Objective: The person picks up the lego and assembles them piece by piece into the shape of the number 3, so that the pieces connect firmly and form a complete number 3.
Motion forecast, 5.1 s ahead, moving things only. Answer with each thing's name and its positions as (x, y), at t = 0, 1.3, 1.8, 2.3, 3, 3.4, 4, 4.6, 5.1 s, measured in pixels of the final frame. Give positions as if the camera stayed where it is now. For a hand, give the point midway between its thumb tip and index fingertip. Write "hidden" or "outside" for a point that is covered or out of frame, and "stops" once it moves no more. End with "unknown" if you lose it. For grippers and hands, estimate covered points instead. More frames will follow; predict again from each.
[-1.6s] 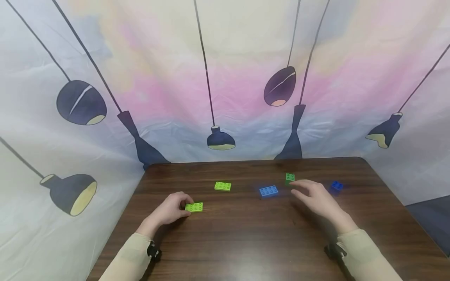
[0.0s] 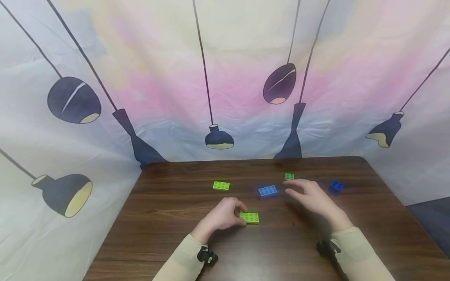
right hand: (281, 188) (306, 174) (330, 173) (335, 182) (332, 187) stops

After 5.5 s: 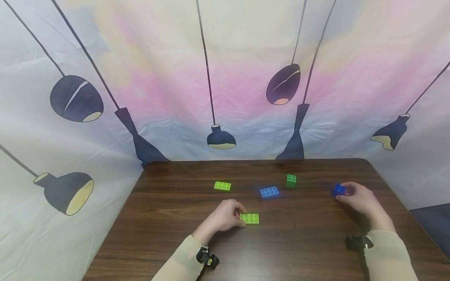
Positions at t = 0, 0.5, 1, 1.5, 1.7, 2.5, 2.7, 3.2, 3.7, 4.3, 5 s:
dark blue 2x2 lego brick: (338, 190) (329, 191) (309, 195) (295, 200) (291, 203) (275, 209) (273, 210) (267, 212) (260, 211) (257, 213) (256, 214)
right hand: (336, 192) (325, 192) (304, 196) (290, 201) (286, 203) (269, 210) (267, 210) (261, 214) (254, 212) (250, 215) (249, 216)

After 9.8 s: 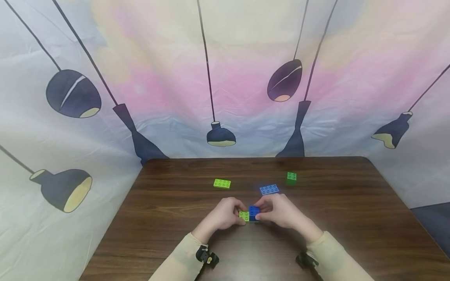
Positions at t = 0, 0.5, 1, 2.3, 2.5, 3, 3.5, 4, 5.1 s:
right hand: (249, 214) (249, 213) (249, 213) (251, 213) (251, 213) (250, 213) (252, 214) (250, 214) (266, 192)

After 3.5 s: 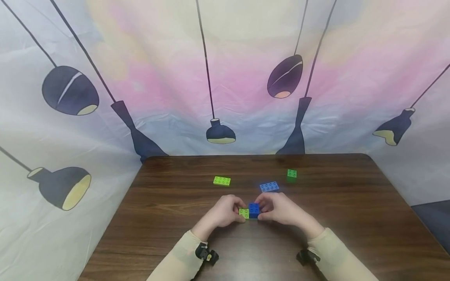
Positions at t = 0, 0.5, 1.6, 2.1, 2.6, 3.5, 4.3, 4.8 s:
right hand: (251, 212) (250, 211) (266, 190) (268, 185) (267, 189) (267, 192) stops

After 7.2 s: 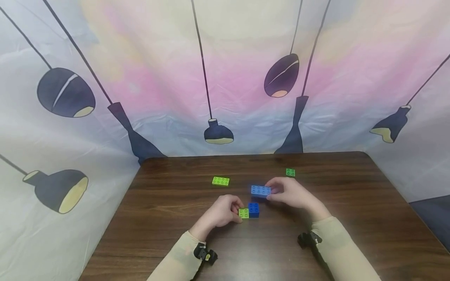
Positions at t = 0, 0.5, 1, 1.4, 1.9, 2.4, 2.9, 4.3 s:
light blue 2x4 lego brick: (261, 191) (256, 195) (256, 196) (252, 201) stops
right hand: (261, 193) (257, 197) (256, 198) (253, 202) (253, 204) stops

